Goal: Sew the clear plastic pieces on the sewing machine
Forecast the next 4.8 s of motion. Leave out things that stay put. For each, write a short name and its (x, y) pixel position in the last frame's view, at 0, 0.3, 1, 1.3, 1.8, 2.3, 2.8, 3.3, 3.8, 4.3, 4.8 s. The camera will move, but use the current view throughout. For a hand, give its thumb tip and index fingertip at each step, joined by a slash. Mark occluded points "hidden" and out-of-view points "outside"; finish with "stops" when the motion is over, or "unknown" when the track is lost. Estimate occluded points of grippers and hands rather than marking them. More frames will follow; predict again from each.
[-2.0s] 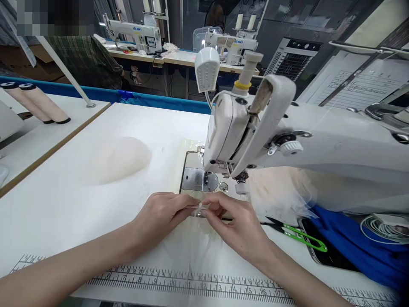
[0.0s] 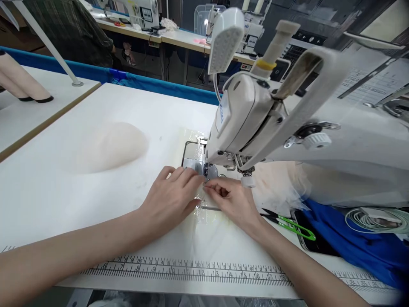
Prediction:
sheer translucent mesh piece: (200, 203) (205, 207) (207, 203) (208, 203) (208, 202) (208, 203) (208, 202) (208, 202) (208, 202) (207, 205) (211, 189)
left hand: (194, 192)/(201, 182) (202, 208)/(204, 197) (206, 197)/(210, 184) (206, 195)/(210, 183) (206, 197)/(209, 184) (206, 199)/(209, 185) (206, 196)/(211, 182) (206, 196)/(211, 182) (205, 192)/(211, 179) (186, 233)/(193, 225) (208, 191)/(207, 188)
right hand: (209, 187)/(206, 190) (210, 181)/(207, 187) (218, 188)/(211, 178) (217, 184)/(212, 176) (217, 185)/(213, 177) (217, 187)/(213, 184) (220, 186)/(214, 179) (219, 185)/(215, 179) (223, 184)/(214, 177) (222, 212)/(220, 218) (229, 189)/(217, 189)

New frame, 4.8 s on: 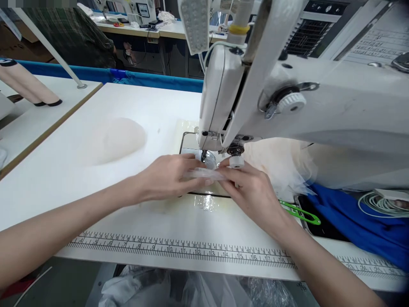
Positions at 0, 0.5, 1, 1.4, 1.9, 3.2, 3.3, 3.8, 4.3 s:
sheer translucent mesh piece: (206, 175) (203, 185) (202, 178) (202, 172) (202, 170) (199, 163) stops
left hand: (201, 176)/(202, 174) (197, 184)/(196, 190) (195, 197)/(205, 186) (196, 183)/(206, 174) (194, 174)/(206, 167) (193, 178)/(206, 169) (193, 176)/(206, 167) (192, 174)/(203, 169) (193, 170)/(202, 165)
right hand: (223, 174)/(212, 174) (217, 184)/(209, 188) (215, 188)/(208, 192) (217, 177)/(209, 181) (215, 171)/(206, 170) (213, 173)/(206, 176) (214, 173)/(205, 174) (215, 173)/(205, 171) (214, 171)/(204, 169)

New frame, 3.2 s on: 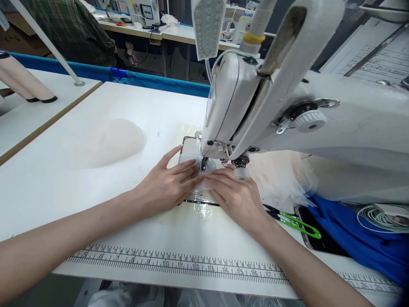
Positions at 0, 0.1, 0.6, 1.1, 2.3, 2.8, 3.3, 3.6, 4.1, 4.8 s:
sheer translucent mesh piece: (199, 171) (199, 171) (199, 170) (199, 169) (199, 171) (200, 176) (204, 178) (204, 178) stops
left hand: (193, 185)/(207, 177) (193, 184)/(207, 175) (192, 181)/(204, 176) (193, 177)/(203, 172) (196, 181)/(185, 175) (194, 182)/(200, 176) (200, 194)/(204, 176) (201, 195)/(204, 176) (201, 195)/(204, 174) (195, 191)/(204, 183)
right hand: (214, 181)/(206, 184) (215, 181)/(206, 182) (215, 181)/(206, 179) (215, 179)/(205, 176) (223, 179)/(210, 175) (222, 188)/(205, 184) (222, 185)/(210, 176) (222, 183)/(210, 173) (220, 183)/(209, 170) (209, 198)/(205, 186)

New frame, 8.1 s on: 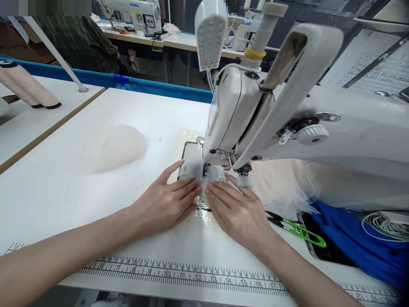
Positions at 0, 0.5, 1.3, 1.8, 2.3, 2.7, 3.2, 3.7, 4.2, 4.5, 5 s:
sheer translucent mesh piece: (202, 180) (201, 176) (199, 172) (197, 189) (187, 207) (191, 206) (191, 199) (185, 207) (188, 210) (189, 210) (186, 214)
left hand: (198, 202)/(204, 191) (200, 197)/(204, 182) (201, 185)/(203, 171) (196, 209)/(213, 204) (199, 190)/(191, 196) (207, 203)/(195, 198) (192, 191)/(196, 191) (195, 196)/(185, 197) (192, 193)/(206, 195) (193, 193)/(204, 195) (197, 196)/(196, 201)
right hand: (214, 198)/(207, 195) (214, 191)/(206, 185) (211, 188)/(210, 178) (218, 187)/(214, 178) (197, 209)/(203, 208) (195, 217)/(201, 208) (207, 198)/(208, 197) (204, 200)/(205, 201) (207, 200)/(207, 204) (208, 199)/(206, 201) (208, 201)/(201, 201)

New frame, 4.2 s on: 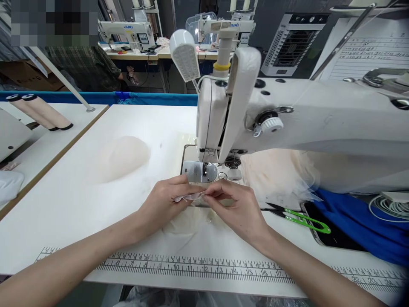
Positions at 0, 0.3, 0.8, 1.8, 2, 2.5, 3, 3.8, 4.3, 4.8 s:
sheer translucent mesh piece: (189, 206) (190, 205) (188, 210) (191, 216) (192, 217) (197, 205) (199, 204) (200, 197) (201, 179) (201, 185)
left hand: (193, 191)/(205, 191) (193, 190)/(203, 192) (196, 193)/(196, 198) (199, 201)/(205, 193) (199, 199)/(205, 187) (199, 191)/(206, 180) (201, 190)/(207, 179) (193, 208)/(197, 197) (203, 181)/(204, 185) (195, 197)/(210, 191)
right hand: (207, 195)/(206, 199) (207, 195)/(205, 197) (207, 196)/(200, 197) (209, 182)/(209, 186) (215, 185)/(207, 184) (218, 190)/(208, 182) (218, 190)/(209, 182) (215, 189)/(209, 192) (216, 175)/(214, 180) (215, 192)/(210, 195)

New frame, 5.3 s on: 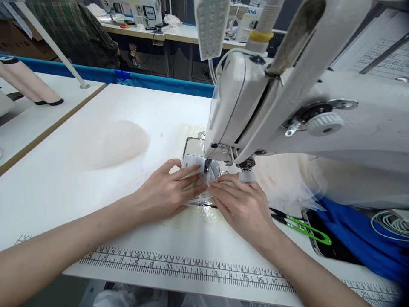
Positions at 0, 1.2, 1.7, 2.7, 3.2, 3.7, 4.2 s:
sheer translucent mesh piece: (202, 181) (201, 168) (201, 168) (195, 181) (202, 181) (205, 179) (206, 179)
left hand: (194, 193)/(208, 187) (192, 184)/(205, 177) (192, 180)/(206, 173) (189, 173)/(203, 173) (193, 179)/(205, 178) (190, 184)/(205, 178) (189, 184)/(206, 177)
right hand: (220, 190)/(211, 193) (212, 184)/(210, 176) (212, 183)/(210, 173) (212, 196)/(199, 189) (212, 186)/(211, 181) (213, 181)/(212, 168) (215, 182)/(213, 170)

